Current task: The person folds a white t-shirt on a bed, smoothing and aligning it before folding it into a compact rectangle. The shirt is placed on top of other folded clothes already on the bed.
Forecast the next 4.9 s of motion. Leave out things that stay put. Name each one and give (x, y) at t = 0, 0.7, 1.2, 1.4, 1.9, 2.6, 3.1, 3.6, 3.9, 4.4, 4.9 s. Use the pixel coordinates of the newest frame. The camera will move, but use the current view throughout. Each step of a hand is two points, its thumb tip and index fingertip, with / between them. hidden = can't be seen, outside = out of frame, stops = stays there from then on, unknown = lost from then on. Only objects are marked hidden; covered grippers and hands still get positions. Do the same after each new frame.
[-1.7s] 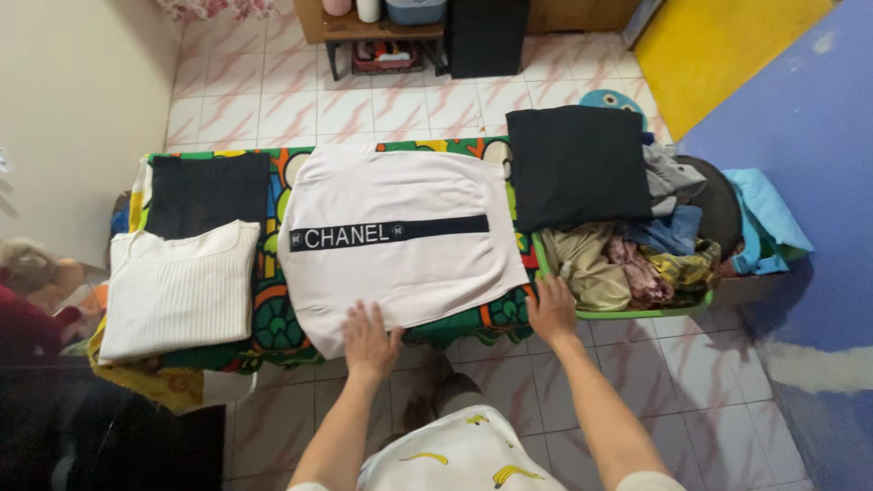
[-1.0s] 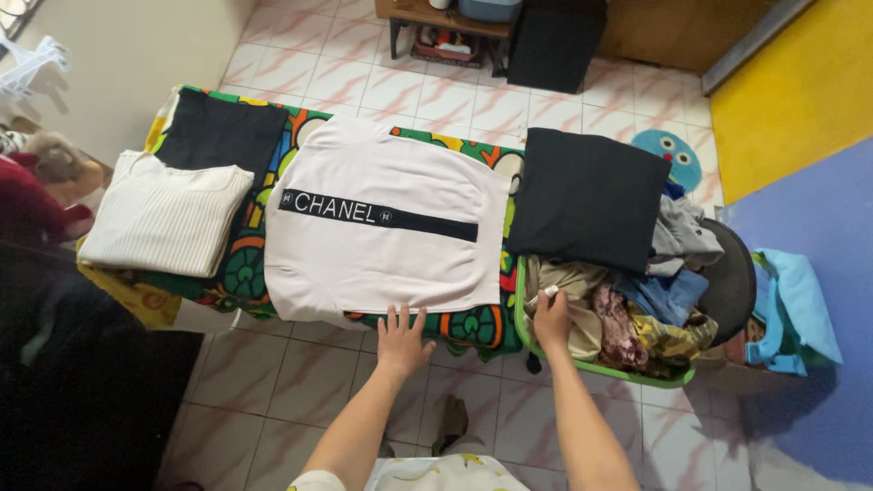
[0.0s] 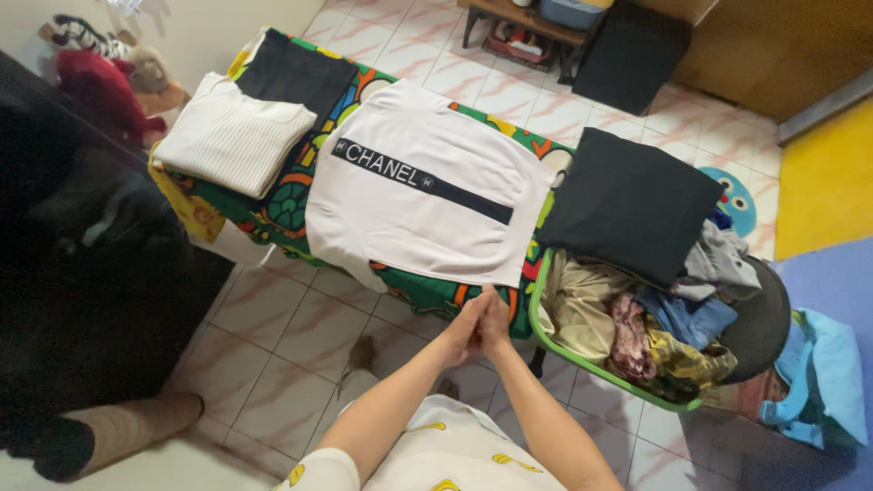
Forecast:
small white spray bottle: hidden hidden hidden hidden hidden hidden (380, 254) (493, 288) (543, 299) hidden hidden
left hand: (484, 296)/(493, 302) (359, 211)/(378, 220) (389, 169)/(407, 186) (430, 149)/(444, 165) (519, 184)/(528, 204) (409, 144)/(422, 157) (377, 234)/(391, 251) (455, 290)/(461, 295) (501, 311)/(499, 301) (424, 285)/(420, 289) (330, 259)/(318, 259)
right hand: (490, 286)/(481, 302) (371, 206)/(371, 226) (401, 167)/(395, 189) (445, 148)/(434, 168) (533, 185)/(516, 198) (415, 134)/(412, 158) (382, 225)/(382, 246) (481, 286)/(490, 286) (532, 301)/(551, 299) (514, 285)/(519, 287) (513, 275)/(512, 279)

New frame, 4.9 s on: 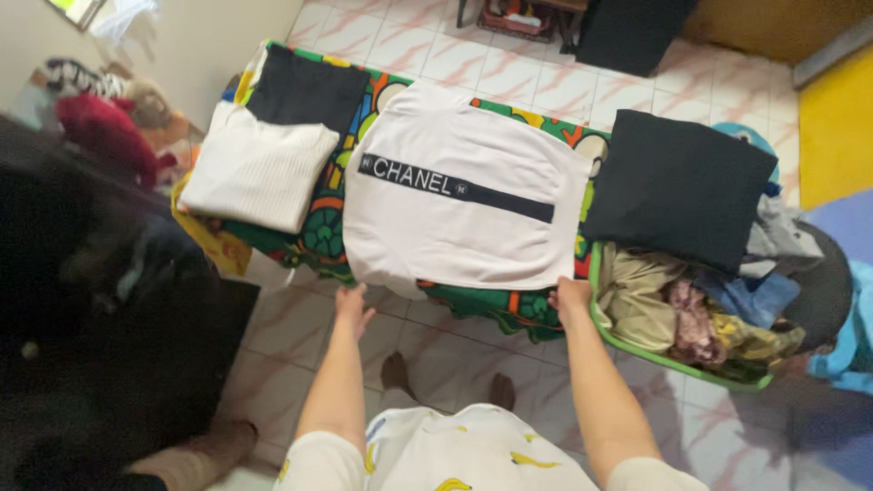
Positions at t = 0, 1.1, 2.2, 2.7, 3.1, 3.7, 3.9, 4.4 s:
white CHANEL long-sleeve shirt: (464, 195) (448, 174) (455, 176) (453, 171) (456, 168) (458, 172) (459, 169) (464, 178)
left hand: (364, 281)/(350, 281) (363, 179)/(374, 186) (401, 224)/(407, 220) (384, 216)/(382, 203) (369, 207)/(360, 194) (369, 207)/(355, 193) (356, 205)/(344, 197) (346, 215)/(339, 214)
right hand: (555, 272)/(555, 277) (550, 230)/(561, 228) (441, 225)/(441, 213) (469, 153)/(467, 155) (466, 151)/(476, 153) (481, 94)/(489, 95) (474, 113)/(490, 103) (469, 235)/(478, 210)

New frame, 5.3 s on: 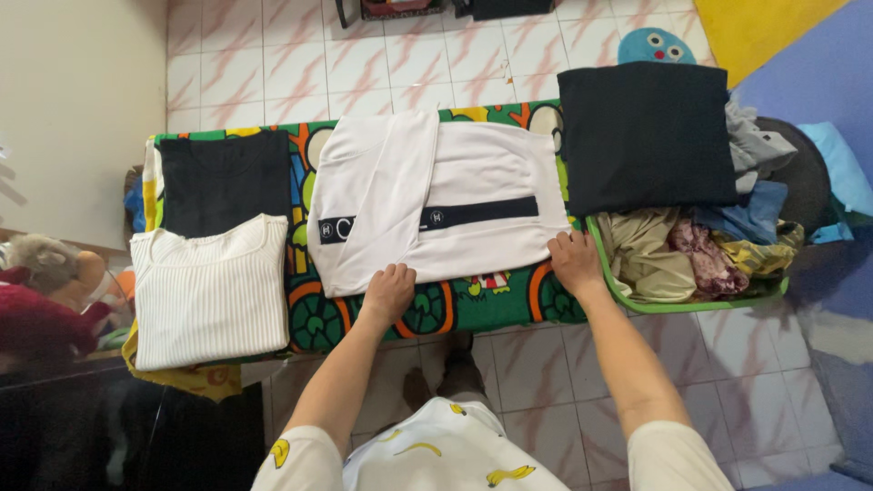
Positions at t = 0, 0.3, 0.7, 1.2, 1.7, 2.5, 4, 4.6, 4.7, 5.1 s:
left hand: (404, 289)/(406, 281) (403, 290)/(406, 281) (422, 264)/(426, 248) (425, 232)/(426, 225) (451, 279)/(446, 247) (345, 296)/(333, 281) (353, 280)/(349, 261) (387, 265)/(374, 246) (387, 265)/(374, 247) (381, 261)/(366, 249)
right hand: (557, 253)/(555, 250) (559, 248)/(557, 247) (520, 257)/(517, 247) (533, 228)/(539, 221) (493, 269)/(504, 233) (420, 280)/(427, 255) (408, 137)/(403, 140) (467, 111)/(469, 117) (484, 117)/(484, 121) (540, 226)/(537, 220)

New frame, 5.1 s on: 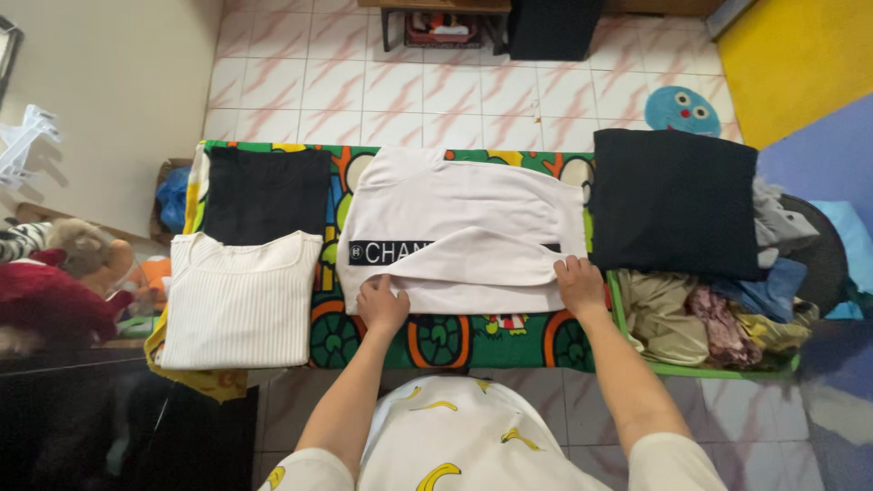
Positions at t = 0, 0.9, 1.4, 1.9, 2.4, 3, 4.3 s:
left hand: (402, 290)/(387, 277) (390, 275)/(387, 281) (441, 291)/(430, 261) (432, 301)/(419, 268) (433, 301)/(418, 269) (541, 346)/(527, 310) (587, 325)/(586, 309)
right hand: (563, 275)/(560, 268) (556, 274)/(560, 264) (444, 282)/(443, 252) (448, 266)/(469, 232) (485, 265)/(507, 236) (637, 307)/(636, 312) (603, 299)/(588, 311)

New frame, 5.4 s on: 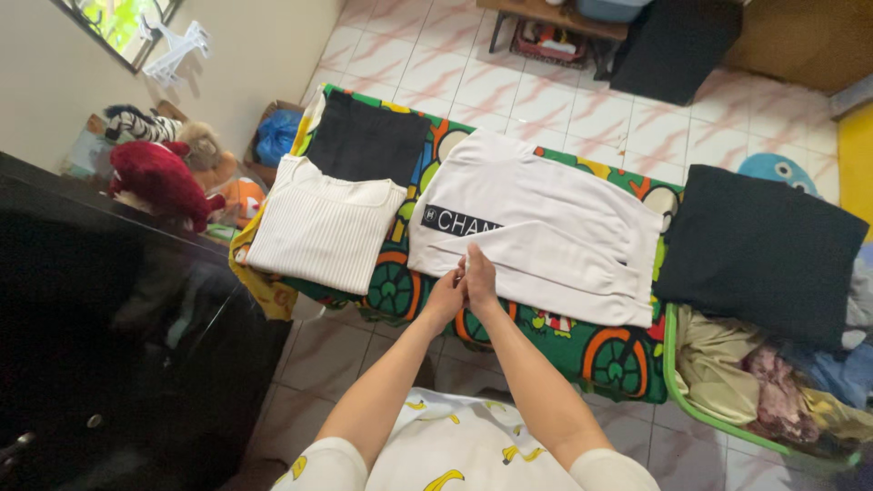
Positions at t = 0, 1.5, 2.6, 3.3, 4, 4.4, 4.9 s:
white CHANEL long-sleeve shirt: (536, 235) (536, 235) (521, 197) (533, 199) (531, 224) (528, 245) (534, 250)
left hand: (470, 278)/(474, 277) (565, 294)/(549, 279) (476, 198)/(474, 179) (475, 197)/(477, 168) (446, 237)/(472, 234) (467, 266)/(462, 258) (457, 250)/(454, 240)
right hand: (474, 246)/(463, 264) (590, 290)/(592, 287) (519, 131)/(538, 132) (558, 77)/(545, 75) (499, 266)/(487, 237) (567, 252)/(564, 232) (630, 231)/(625, 217)

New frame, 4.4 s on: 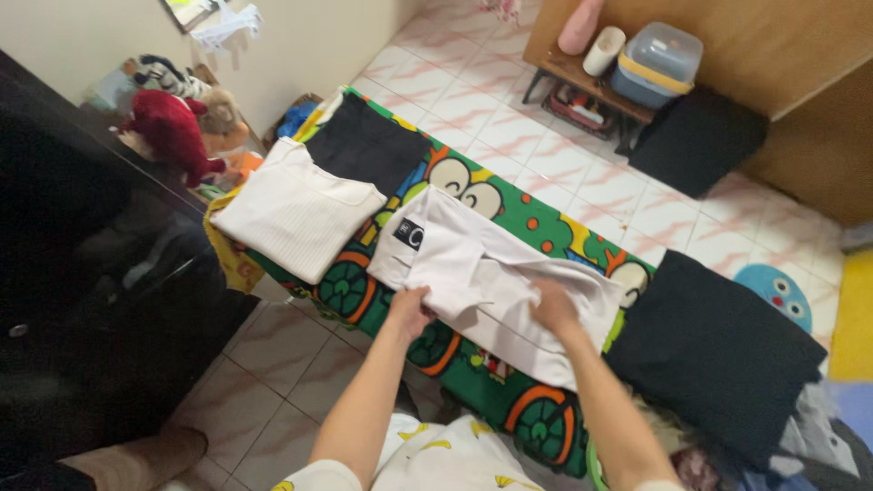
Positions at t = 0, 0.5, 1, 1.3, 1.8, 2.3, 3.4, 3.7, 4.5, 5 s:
left hand: (428, 286)/(428, 278) (417, 266)/(420, 256) (405, 297)/(402, 293) (407, 308)/(403, 301) (402, 303)/(395, 303) (410, 298)/(374, 299) (438, 189)/(424, 185) (443, 211)/(435, 199) (406, 286)/(413, 276) (431, 251)/(440, 242)
right hand: (530, 302)/(534, 282) (599, 300)/(598, 285) (618, 322)/(615, 316) (621, 338)/(622, 320) (606, 307)/(608, 307) (556, 306)/(578, 285) (533, 281)/(564, 275) (472, 299)/(477, 279) (473, 321)/(481, 318) (549, 310)/(556, 308)

